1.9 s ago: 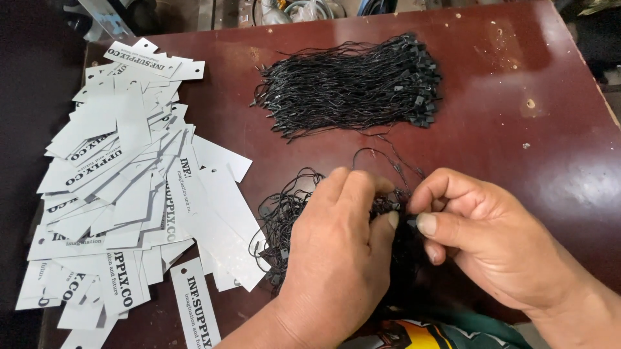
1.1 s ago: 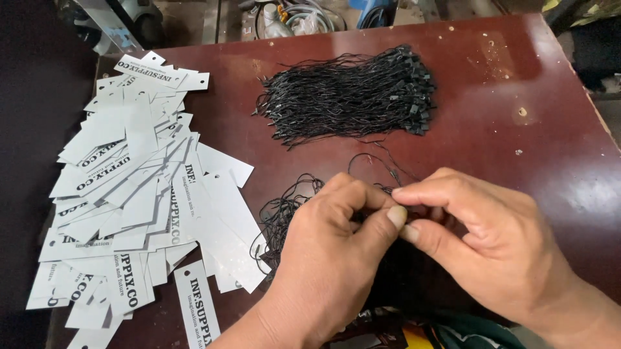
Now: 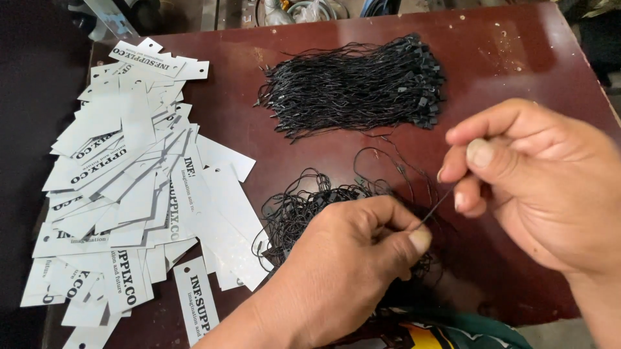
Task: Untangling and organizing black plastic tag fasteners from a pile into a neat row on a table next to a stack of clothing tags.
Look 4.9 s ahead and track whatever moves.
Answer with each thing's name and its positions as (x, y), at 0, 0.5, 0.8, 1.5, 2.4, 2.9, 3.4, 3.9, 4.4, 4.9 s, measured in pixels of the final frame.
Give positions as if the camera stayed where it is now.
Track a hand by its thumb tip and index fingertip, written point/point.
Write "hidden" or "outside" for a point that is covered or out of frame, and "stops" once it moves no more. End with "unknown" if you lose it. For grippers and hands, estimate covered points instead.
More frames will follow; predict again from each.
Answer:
black string tag fastener: (441, 201) (372, 176) (381, 178) (355, 163) (357, 85) (391, 51) (363, 67) (356, 84) hidden hidden
left hand: (422, 239)/(420, 250) (292, 192)/(290, 202) (354, 160)/(345, 179) (267, 134)/(260, 146) (271, 90)/(269, 92) (363, 25)/(355, 31) (277, 67)/(276, 73) (283, 91)/(279, 94) (326, 129)/(332, 124) (366, 184)/(356, 148)
right hand: (470, 151)/(460, 140) (454, 150)/(452, 144) (402, 186)/(389, 185) (444, 193)/(433, 203) (450, 76)/(441, 70) (408, 61)/(402, 61) (445, 60)/(451, 62) (428, 73)/(428, 70) (386, 151)/(374, 142) (396, 176)/(400, 171)

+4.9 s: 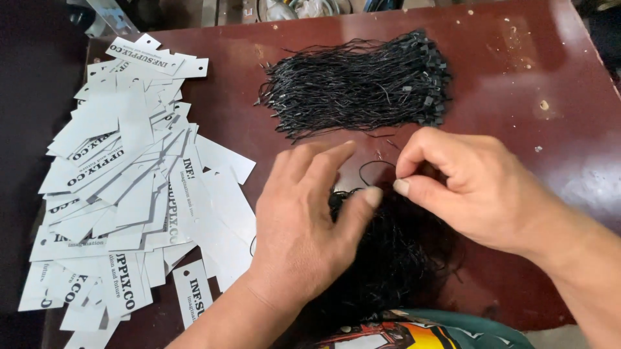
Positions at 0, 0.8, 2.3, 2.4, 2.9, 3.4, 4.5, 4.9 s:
black string tag fastener: (390, 179) (393, 157) (360, 80) (360, 79) (357, 84) hidden hidden hidden
black string tag fastener: hidden hidden hidden hidden hidden (420, 221) (555, 160) (480, 170)
left hand: (368, 193)/(358, 156) (375, 191)/(373, 215) (274, 87)/(277, 93) (273, 88)/(277, 94) (270, 87)/(270, 80) (336, 175)/(343, 154) (400, 234)/(398, 208) (413, 208)/(411, 228)
right hand: (399, 183)/(403, 178) (420, 134)/(416, 127) (442, 69)/(444, 63) (441, 69)/(441, 63) (460, 71)/(459, 56) (426, 222)/(428, 218) outside/(615, 60) (556, 131)/(540, 117)

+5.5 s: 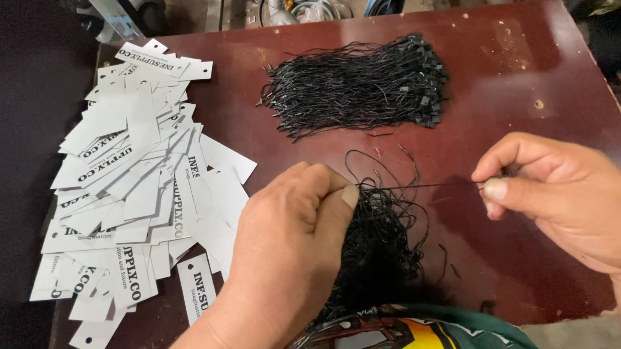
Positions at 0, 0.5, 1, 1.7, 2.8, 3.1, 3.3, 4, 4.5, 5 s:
black string tag fastener: (417, 186) (426, 195) (370, 152) (375, 95) hidden hidden hidden hidden hidden hidden
black string tag fastener: hidden hidden hidden hidden hidden hidden hidden hidden (341, 222) (360, 228)
left hand: (348, 193)/(346, 210) (393, 181)/(390, 191) (284, 155)/(274, 173) (290, 105)/(273, 119) (274, 100)/(270, 92) (354, 244)/(347, 229) (352, 233)/(348, 227) (339, 247)/(339, 236) (341, 225)/(333, 224) (349, 222)/(363, 214)
right hand: (488, 190)/(478, 180) (446, 213)/(430, 216) (461, 147)/(451, 140) (456, 81)/(475, 71) (444, 167)/(437, 155) (415, 214)/(407, 207) (411, 214)/(403, 206) (416, 215)/(408, 203) (426, 209)/(423, 193) (366, 240)/(360, 223)

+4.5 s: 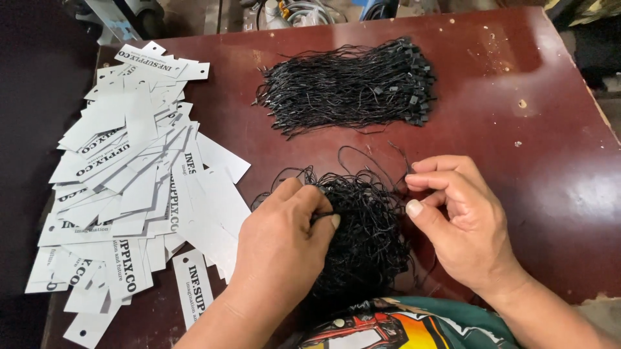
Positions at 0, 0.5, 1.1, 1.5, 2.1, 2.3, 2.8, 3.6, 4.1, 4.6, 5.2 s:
black string tag fastener: (332, 215) (349, 217) (357, 202) (378, 184) (350, 154) (343, 148) (347, 115) (354, 80) (353, 86) (352, 88) hidden
left hand: (332, 219)/(324, 218) (338, 213)/(352, 206) (321, 203)/(337, 192) (357, 201)/(360, 208) (257, 166)/(267, 178) (245, 153)/(249, 187) (258, 118)/(261, 126) (272, 89)/(272, 97) (273, 94)/(274, 99) (273, 96)/(273, 100) (337, 170)/(340, 167)
right hand: (413, 202)/(410, 186) (353, 227)/(347, 212) (377, 203)/(386, 202) (400, 169)/(387, 159) (441, 138)/(445, 123) (435, 140)/(436, 134) (435, 110)/(441, 110) (437, 72)/(435, 70) (432, 74)/(427, 73) (430, 76)/(426, 75) (404, 210)/(400, 207)

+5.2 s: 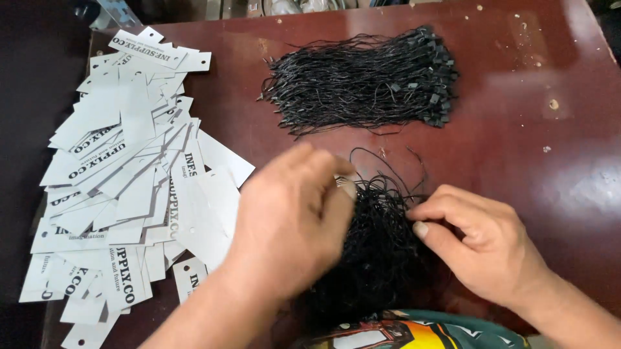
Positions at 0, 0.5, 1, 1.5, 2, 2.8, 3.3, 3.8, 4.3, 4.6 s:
black string tag fastener: hidden (407, 238) (431, 226) (451, 214) (418, 221) (440, 218) (444, 190) (477, 179) (382, 107) (383, 54)
tangled clump of black tag fasteners: (342, 248) (342, 248) (351, 253) (349, 256) (336, 249) (328, 247) (332, 250) (332, 243) stops
left hand: (347, 183)/(351, 178) (330, 221)/(334, 212) (335, 224)/(321, 177) (377, 229)/(365, 210) (435, 264)/(429, 185) (460, 235)/(444, 216) (376, 213)/(357, 163) (382, 250)/(385, 256) (281, 117)/(286, 136) (286, 60)/(287, 80)
right hand: (418, 224)/(414, 219) (411, 238)/(416, 240) (449, 221)/(444, 222) (476, 211)/(496, 222) (417, 223)/(421, 222) (453, 233)/(465, 217) (508, 213)/(493, 191) (597, 120)/(576, 108) (478, 96)/(479, 85) (486, 48)/(480, 44)

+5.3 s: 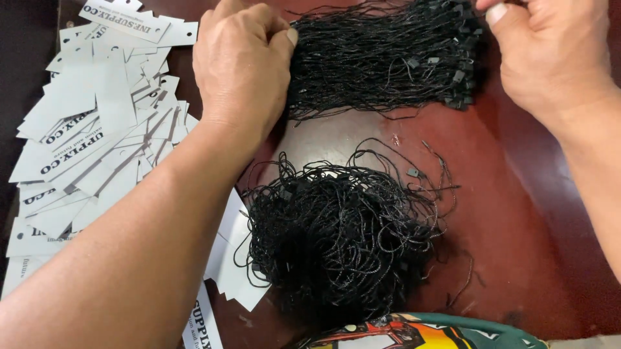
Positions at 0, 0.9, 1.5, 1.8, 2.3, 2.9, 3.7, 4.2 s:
black string tag fastener: (391, 23) (385, 36) hidden hidden hidden hidden hidden hidden
black string tag fastener: hidden hidden hidden (413, 262) (430, 246) (477, 207) (435, 155) (419, 151)
tangled clump of black tag fasteners: (340, 240) (340, 240) (345, 241) (343, 234) (344, 225) (347, 233) stops
left hand: (290, 31)/(284, 34) (290, 41)/(284, 32) (413, 265)/(376, 269) (397, 239)/(380, 243) (395, 217)/(373, 234) (455, 244)/(448, 245) (347, 170)/(342, 179) (335, 166)/(337, 177)
right hand: (498, 7)/(483, 9) (517, 22)/(503, 8) (426, 274)/(441, 268) (419, 257)/(428, 261) (452, 237)/(461, 245) (516, 193)/(514, 188) (516, 138)/(517, 126) (503, 136)/(504, 125)

